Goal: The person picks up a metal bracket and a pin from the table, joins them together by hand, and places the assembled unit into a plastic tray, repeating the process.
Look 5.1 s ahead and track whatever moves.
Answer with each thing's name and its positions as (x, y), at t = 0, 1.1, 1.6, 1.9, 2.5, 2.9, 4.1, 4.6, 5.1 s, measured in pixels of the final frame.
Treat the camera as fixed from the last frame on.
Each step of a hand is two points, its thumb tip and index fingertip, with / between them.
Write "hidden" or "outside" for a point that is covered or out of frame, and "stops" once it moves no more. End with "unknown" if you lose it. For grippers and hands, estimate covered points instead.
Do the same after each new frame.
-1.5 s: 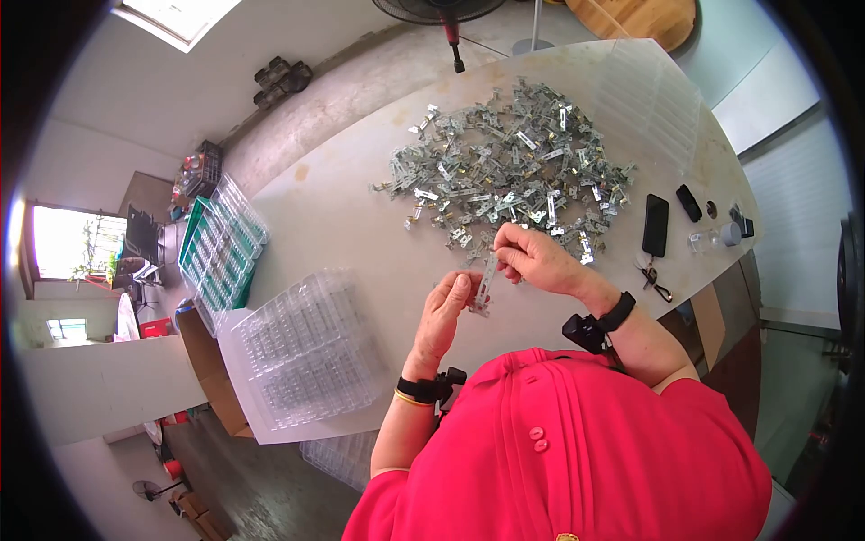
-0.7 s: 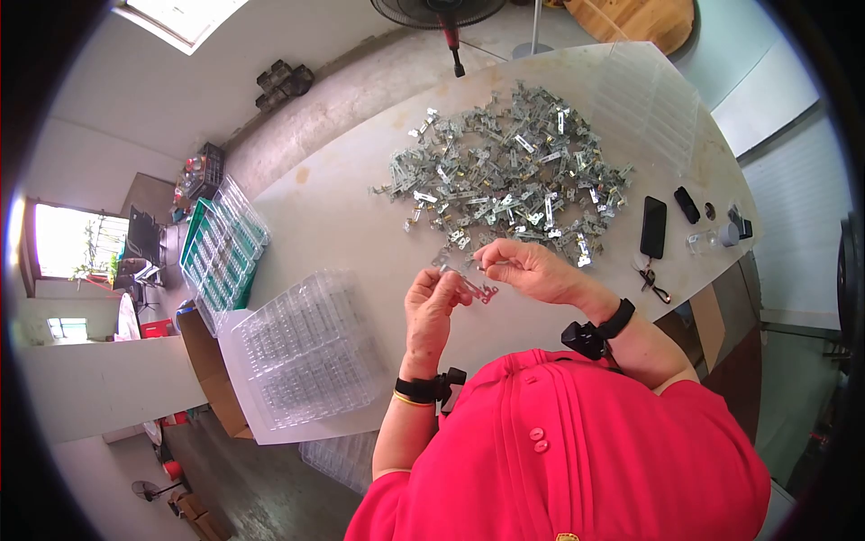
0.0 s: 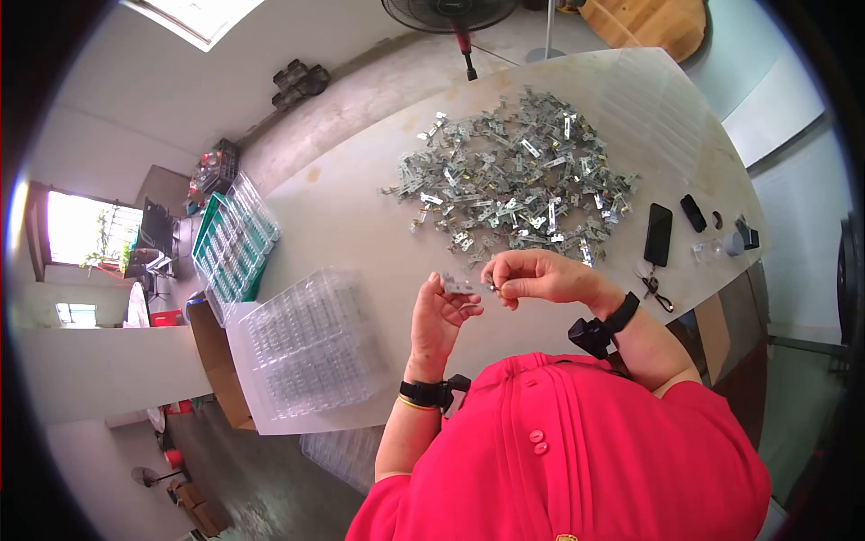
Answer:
silver metal bracket: (457, 285) (447, 275) (443, 291) (453, 297) (468, 280) (475, 263) (259, 395) (266, 390) (272, 391)
thin dark metal pin: (492, 285) (460, 271) (454, 286) (467, 288) (484, 236) (477, 246) (462, 282) (450, 287) (447, 290)
left hand: (434, 275)/(457, 282) (449, 286)/(443, 281) (449, 303)/(437, 294) (459, 306)/(448, 294) (456, 276)/(467, 282) (473, 280)/(466, 272) (263, 400)/(259, 403) (272, 395)/(267, 399) (273, 400)/(271, 399)
right hand: (503, 291)/(503, 291) (467, 277)/(471, 274) (459, 292)/(466, 292) (470, 293)/(477, 293) (488, 242)/(489, 246) (481, 241)/(479, 247) (467, 282)/(469, 288) (453, 289)/(456, 293) (452, 293)/(454, 297)

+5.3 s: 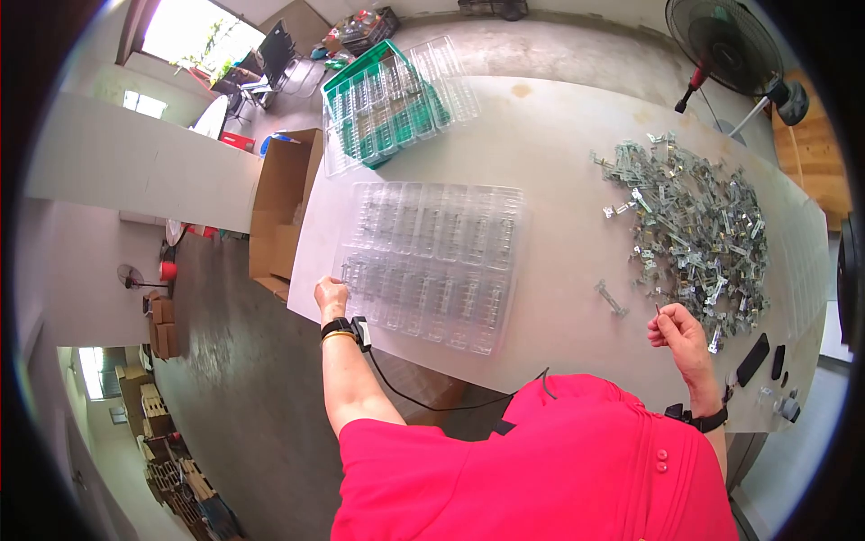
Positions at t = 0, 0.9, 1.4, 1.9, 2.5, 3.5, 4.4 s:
silver metal bracket: (610, 299) (623, 306) (622, 309) (621, 311) (665, 352) (670, 349) (660, 319)
thin dark metal pin: (657, 310) (682, 306) (692, 327) (700, 320) (687, 321) (690, 321) (695, 323)
left hand: (338, 287)/(339, 283) (618, 308)/(623, 294) (618, 319)/(622, 308) (627, 316)/(623, 310) (679, 337)/(681, 343) (685, 341)/(679, 356) (673, 332)/(661, 318)
right hand: (661, 316)/(657, 320) (686, 316)/(682, 320) (698, 333)/(693, 339) (704, 328)/(699, 334) (694, 329)/(688, 331) (697, 330)/(692, 329) (701, 333)/(700, 329)

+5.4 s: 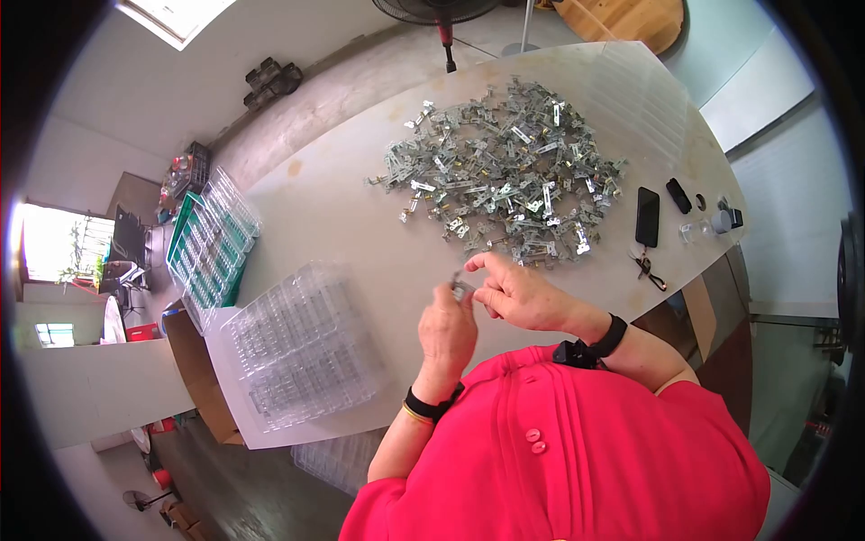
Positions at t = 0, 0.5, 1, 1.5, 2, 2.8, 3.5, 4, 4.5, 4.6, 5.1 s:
silver metal bracket: (458, 287) (455, 296) (471, 273) (469, 279) (460, 292) (480, 275) (527, 265) (522, 280) (498, 279) (480, 275) (469, 271)
thin dark metal pin: (462, 270) (482, 261) (483, 264) (481, 274) (465, 289) (498, 269) (530, 257) (517, 273) (505, 268) (502, 267) (488, 262)
left hand: (465, 295)/(447, 290) (443, 272)/(457, 273) (449, 265)/(478, 271) (452, 274)/(473, 283) (463, 294)/(465, 294) (457, 272)/(487, 280) (520, 264)/(530, 271) (529, 282)/(525, 284) (508, 283)/(506, 270) (486, 271)/(488, 256) (455, 265)/(460, 242)
right hand: (478, 292)/(472, 274) (497, 268)/(496, 268) (497, 269)/(498, 269) (490, 276)/(495, 277) (477, 293)/(479, 292) (513, 271)/(515, 272) (544, 256)/(534, 257) (525, 273)/(529, 281) (534, 247)/(538, 253) (523, 262)/(526, 266) (494, 272)/(493, 273)

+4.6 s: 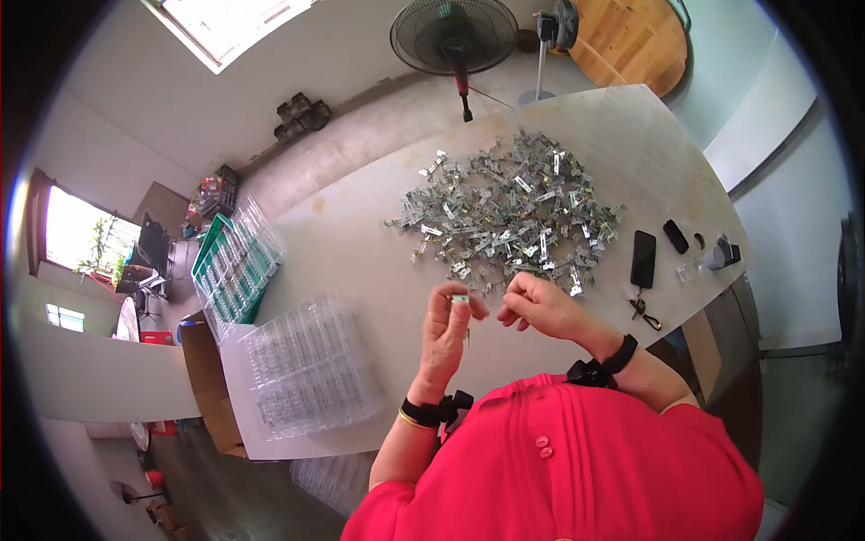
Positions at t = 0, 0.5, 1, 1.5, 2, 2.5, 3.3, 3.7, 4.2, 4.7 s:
silver metal bracket: (462, 306) (454, 302) (477, 313) (487, 308) (474, 304) (475, 324) (470, 299) (469, 298) (490, 315) (496, 326)
thin dark metal pin: (485, 301) (472, 296) (506, 277) (506, 275) (492, 294) (481, 310) (492, 295) (489, 292) (484, 298) (491, 294)
left hand: (466, 302)/(471, 290) (440, 295)/(448, 277) (431, 308)/(456, 287) (479, 306)/(495, 305) (471, 314)/(476, 306) (478, 331)/(476, 316) (463, 307)/(471, 303) (468, 310)/(471, 304) (482, 328)/(477, 312) (489, 340)/(482, 323)
right hand: (505, 297)/(509, 302) (477, 304)/(478, 306) (509, 286)/(513, 280) (514, 280)/(517, 275) (500, 299)/(503, 293) (494, 316)/(495, 312) (506, 299)/(510, 299) (501, 295)/(505, 295) (502, 300)/(489, 304) (497, 303)/(488, 299)

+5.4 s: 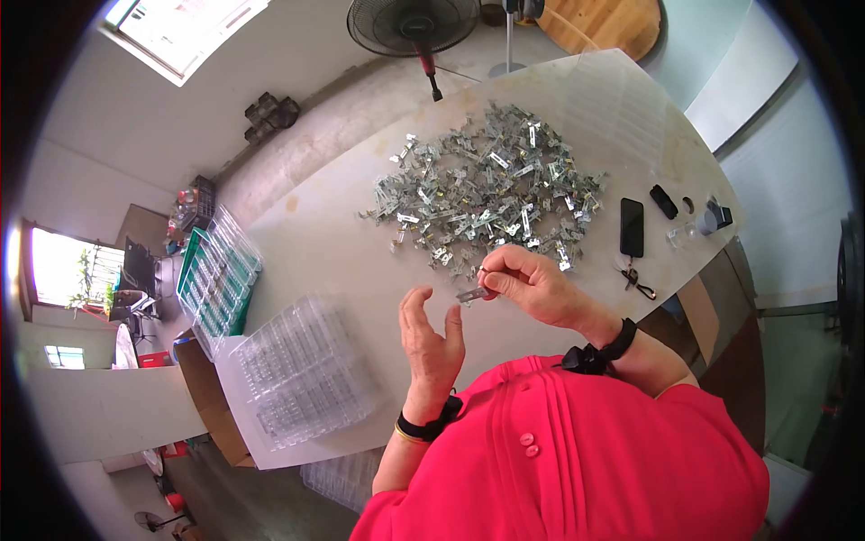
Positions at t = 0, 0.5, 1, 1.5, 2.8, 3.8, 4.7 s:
silver metal bracket: (473, 295) (444, 300) (437, 294) (450, 299) (456, 307) (232, 380) (245, 373)
thin dark metal pin: (482, 270) (458, 314) (453, 294) (459, 306) (453, 279) (446, 300) (425, 303)
left hand: (453, 305)/(433, 291) (436, 296)/(447, 293) (449, 306)/(441, 301) (458, 316)/(442, 299) (451, 323)/(439, 317) (237, 389)/(237, 393) (244, 380)/(245, 382)
right hand: (489, 282)/(484, 281) (472, 318)/(471, 314) (468, 296)/(466, 292) (471, 311)/(472, 307) (457, 273)/(453, 277) (451, 294)/(450, 298) (429, 303)/(429, 308)

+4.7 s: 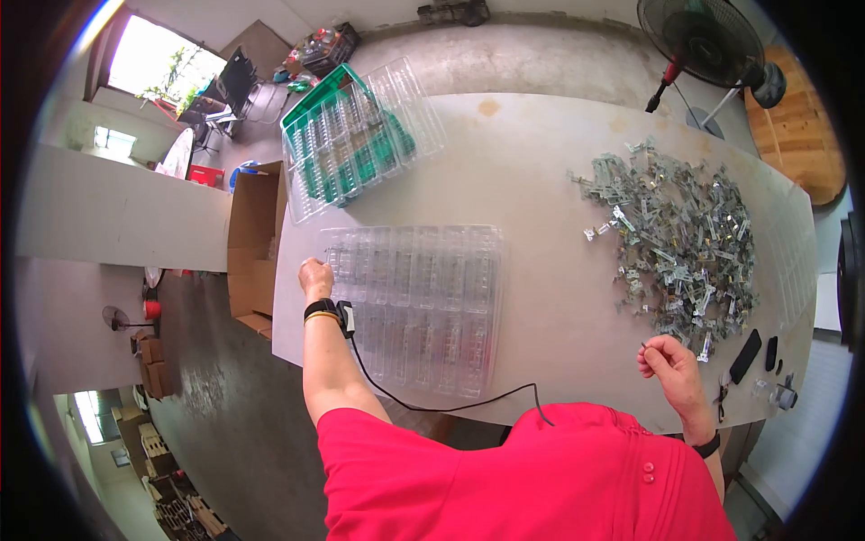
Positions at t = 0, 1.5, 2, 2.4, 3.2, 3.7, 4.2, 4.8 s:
silver metal bracket: hidden (611, 218) (617, 223) (639, 252) (633, 299) (643, 304) (644, 312) (690, 333)
thin dark metal pin: (643, 345) (726, 323) (722, 313) (720, 323) (704, 337) (708, 337) (708, 335) (716, 332)
left hand: (323, 265)/(321, 267) (614, 210)/(594, 208) (612, 212)/(602, 212) (625, 246)/(625, 240) (629, 299)/(629, 293) (637, 303)/(638, 301) (633, 308)/(631, 306) (670, 324)/(673, 319)
right hand: (650, 350)/(644, 352) (731, 330)/(725, 331) (726, 319)/(719, 321) (725, 327)/(717, 329) (708, 343)/(701, 342) (711, 343)/(705, 344) (711, 340)/(706, 341) (723, 335)/(714, 334)

